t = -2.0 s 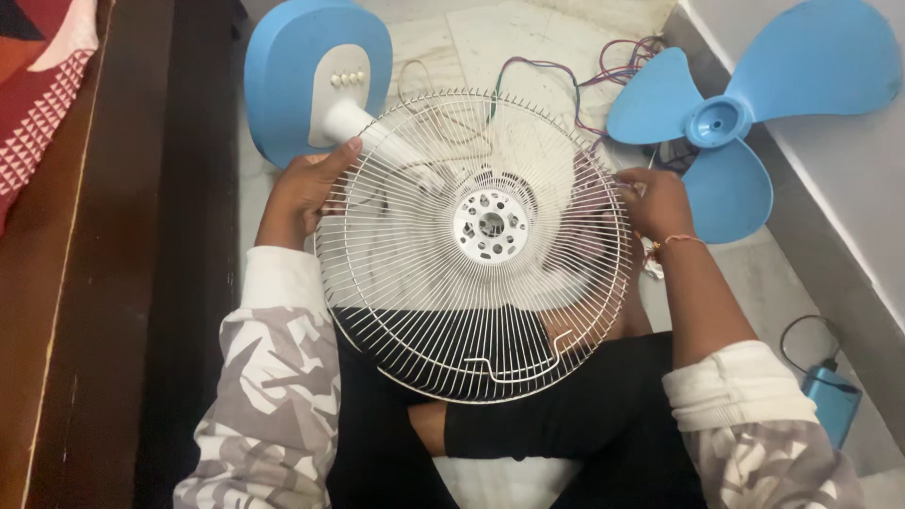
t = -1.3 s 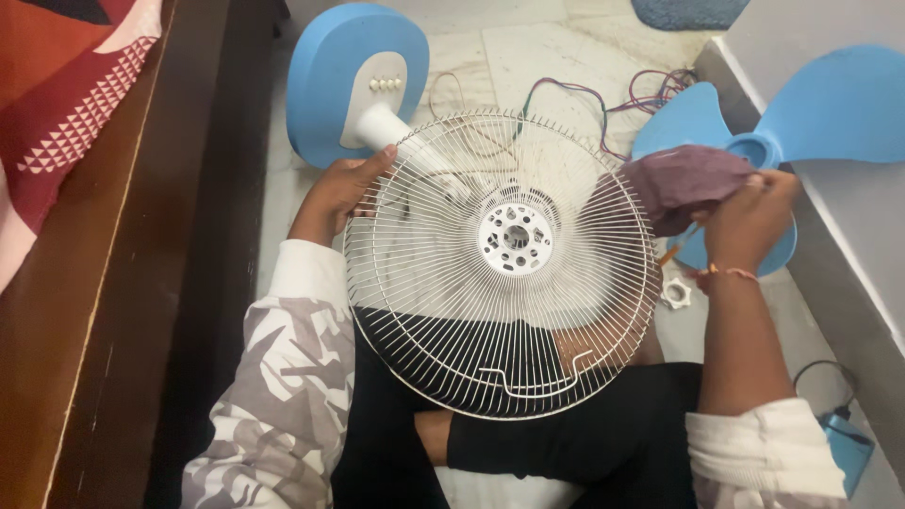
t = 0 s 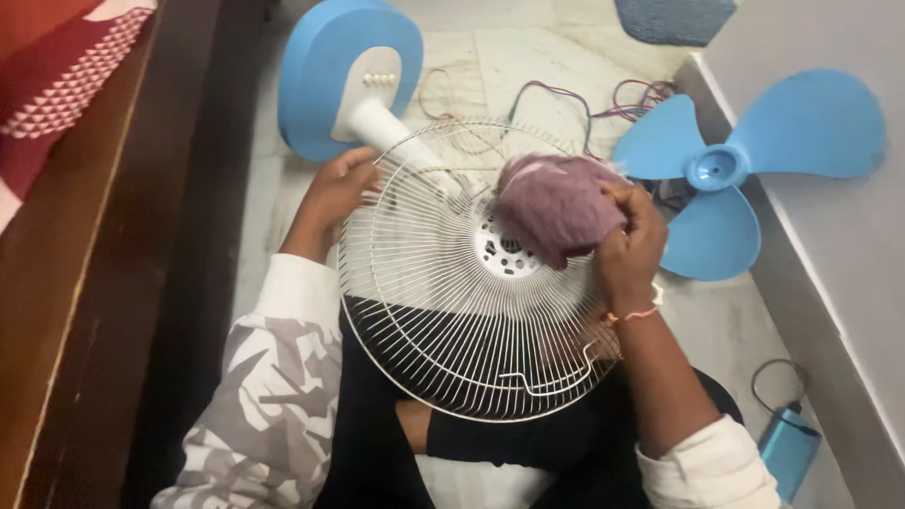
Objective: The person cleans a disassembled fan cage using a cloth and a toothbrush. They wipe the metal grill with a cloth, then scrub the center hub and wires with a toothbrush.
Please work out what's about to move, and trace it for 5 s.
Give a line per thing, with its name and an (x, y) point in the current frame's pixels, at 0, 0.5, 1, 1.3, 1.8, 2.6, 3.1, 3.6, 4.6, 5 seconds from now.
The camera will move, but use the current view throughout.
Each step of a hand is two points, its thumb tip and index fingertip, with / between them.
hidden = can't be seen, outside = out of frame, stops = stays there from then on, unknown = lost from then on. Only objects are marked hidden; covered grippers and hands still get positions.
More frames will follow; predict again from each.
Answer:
white wire fan grill: (498, 266) (511, 261) (506, 229) (513, 222) (508, 244) (508, 251) (515, 246) (526, 234) (519, 225) (525, 232)
purple cloth: (559, 205) (571, 222) (551, 167) (478, 119) (498, 159) (478, 120) (389, 142) (440, 237) (631, 189) (468, 123)
left hand: (376, 170)/(378, 158) (405, 160)/(411, 177) (404, 157)/(398, 145) (405, 166)/(399, 155) (405, 166)/(401, 154) (408, 173)/(402, 145) (325, 143)/(403, 150) (389, 148)/(411, 162) (388, 153)/(410, 169) (391, 155)/(412, 169)
right hand: (611, 210)/(607, 202) (565, 268)/(621, 196) (521, 200)/(569, 133) (437, 174)/(461, 96) (490, 219)/(485, 156) (469, 144)/(462, 96) (392, 208)/(363, 174) (423, 350)/(403, 315) (622, 167)/(607, 175) (427, 160)/(418, 110)

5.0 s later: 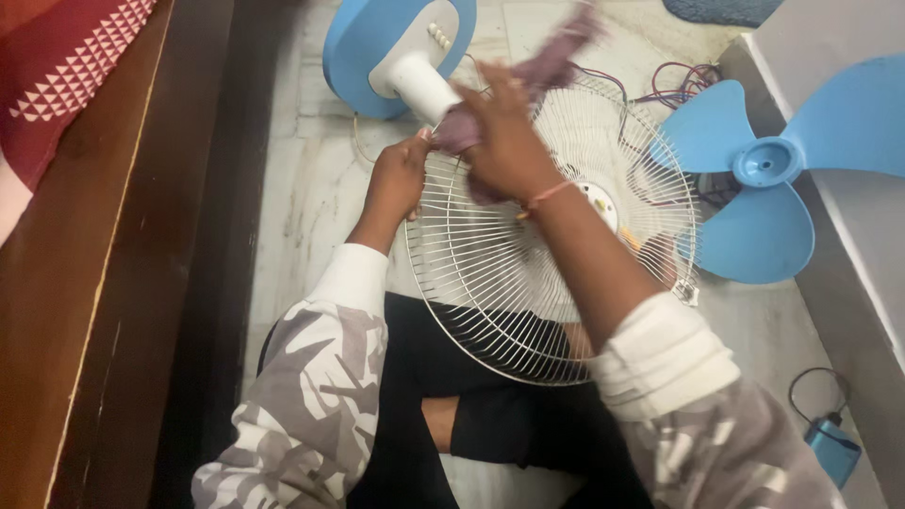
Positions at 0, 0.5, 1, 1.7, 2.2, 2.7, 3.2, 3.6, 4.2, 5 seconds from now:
white wire fan grill: (556, 226) (558, 237) (546, 235) (552, 224) (550, 216) (550, 220) (545, 245) (551, 242) stops
purple cloth: (509, 106) (552, 120) (675, 226) (528, 199) (601, 195) (611, 210) (575, 214) (576, 221) (582, 212) (570, 219)
left hand: (424, 132)/(442, 150) (425, 131)/(441, 163) (422, 129)/(438, 152) (420, 130)/(436, 157) (421, 132)/(440, 162) (422, 129)/(441, 159) (423, 129)/(438, 160) (423, 138)/(440, 167) (428, 145)/(445, 171) (427, 146)/(445, 175)
right hand: (461, 142)/(458, 87) (556, 121)/(550, 82) (695, 236)/(693, 246) (503, 281)/(511, 213) (593, 239)/(613, 188) (583, 224)/(613, 191) (559, 261)/(590, 188) (572, 259)/(579, 214) (570, 231)/(587, 204) (589, 270)/(588, 204)

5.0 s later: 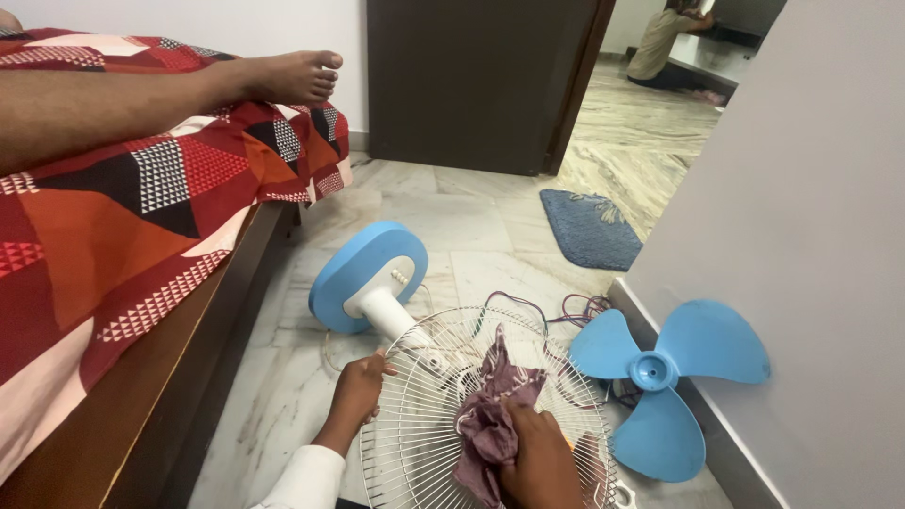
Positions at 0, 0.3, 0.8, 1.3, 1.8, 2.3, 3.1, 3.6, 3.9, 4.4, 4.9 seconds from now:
white wire fan grill: (489, 428) (489, 423) (491, 413) (490, 408) (491, 405) (492, 401) (487, 418) (482, 438) (490, 435) (494, 427) (486, 424)
purple cloth: (495, 413) (497, 414) (514, 411) (502, 409) (511, 412) (511, 402) (554, 393) (495, 387) (521, 404) (498, 401) outside
right hand: (516, 460)/(508, 399) (520, 451)/(519, 404) (531, 421)/(530, 403) (517, 435)/(520, 430) (520, 435)/(528, 433) (520, 418)/(531, 425) (536, 430)/(553, 384) (461, 456)/(465, 424) (505, 435)/(513, 388) (488, 441)/(490, 399) outside

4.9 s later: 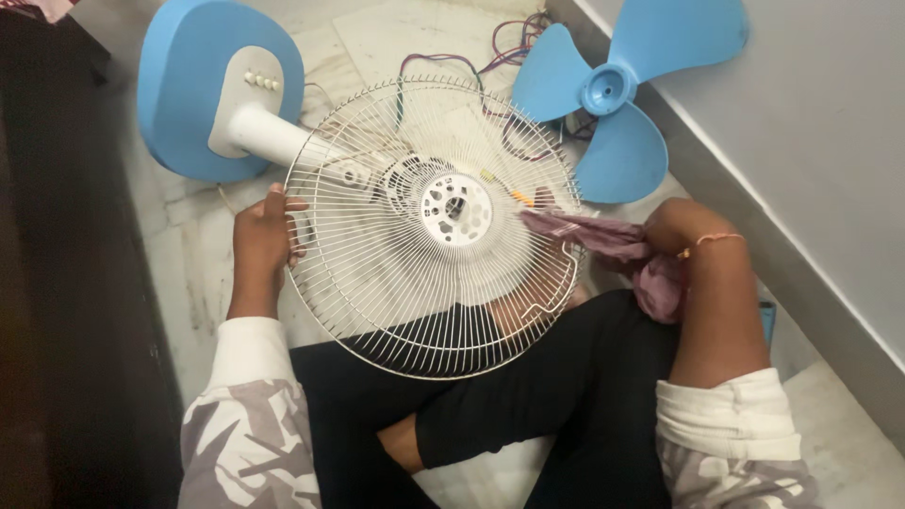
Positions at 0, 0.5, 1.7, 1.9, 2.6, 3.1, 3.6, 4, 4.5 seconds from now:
white wire fan grill: (438, 223) (439, 224) (447, 241) (439, 235) (441, 234) (449, 229) (431, 230) (441, 216) (437, 215)
orange and white toothbrush: (519, 197) (519, 197) (536, 181) (568, 118) (371, 218) (433, 174) (386, 204) (407, 177) (423, 175)
left hand: (279, 185)/(307, 209) (278, 188)/(306, 211) (270, 191)/(279, 188) (265, 193)/(272, 188) (263, 197)/(295, 200) (269, 199)/(296, 202) (337, 183)/(281, 138) (382, 195)/(333, 153) (381, 195)/(333, 153)
right hand: (665, 233)/(666, 233) (625, 215)/(658, 186) (545, 175)/(553, 173) (582, 121)/(591, 125) (411, 223)/(399, 201) (488, 178)/(486, 155) (425, 207)/(421, 189) (452, 186)/(443, 160) (463, 176)/(461, 155)

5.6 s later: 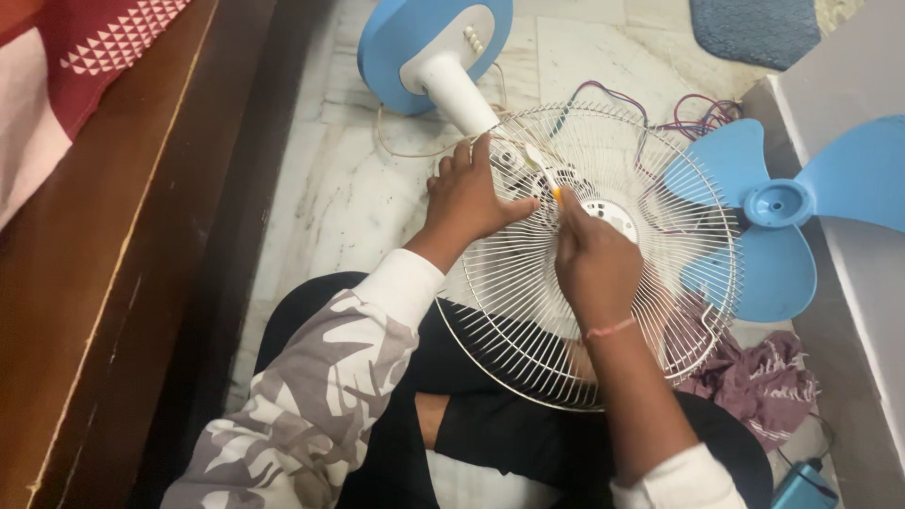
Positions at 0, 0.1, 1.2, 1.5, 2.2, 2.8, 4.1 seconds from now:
white wire fan grill: (590, 252) (589, 253) (588, 253) (589, 245) (599, 250) (606, 246) (624, 226)
orange and white toothbrush: (556, 192) (540, 171) (586, 270) (568, 222) (533, 191) (716, 215) (609, 211)
left hand: (535, 210)/(479, 132) (534, 211)/(479, 131) (533, 211)/(470, 136) (533, 210)/(475, 133) (521, 207)/(460, 151) (516, 205)/(485, 176) (536, 210)/(489, 183)
right hand: (565, 219)/(562, 191) (551, 194)/(547, 168) (585, 300)/(588, 271) (576, 252)/(575, 222) (544, 222)/(541, 188) (719, 238)/(725, 215) (603, 230)/(606, 212)

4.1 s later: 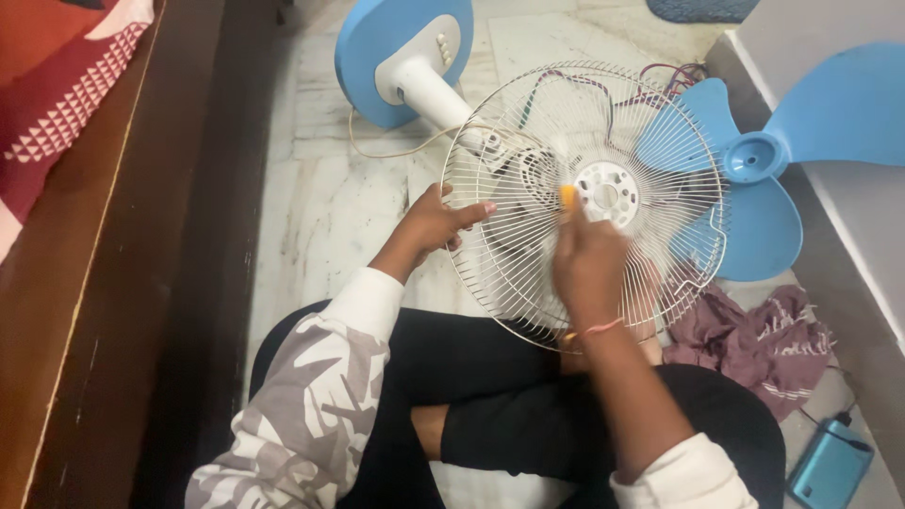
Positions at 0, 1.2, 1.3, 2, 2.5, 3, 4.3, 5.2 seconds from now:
white wire fan grill: (588, 205) (588, 206) (589, 206) (587, 206) (587, 206) (588, 204) (540, 256) (533, 301)
orange and white toothbrush: (567, 194) (533, 196) (562, 190) (535, 194) (659, 182) (555, 185) (781, 181) (683, 215)
left hand: (494, 208)/(451, 191) (492, 211)/(453, 193) (492, 212)/(454, 195) (492, 210)/(450, 195) (492, 208)/(452, 193) (492, 207)/(456, 192) (335, 136)/(404, 174) (408, 203)/(401, 220)
right hand: (565, 213)/(566, 195) (535, 221)/(537, 195) (567, 210)/(570, 192) (537, 219)/(542, 191) (656, 200)/(667, 179) (559, 208)/(565, 180) (786, 212)/(765, 211) (694, 229)/(689, 236)

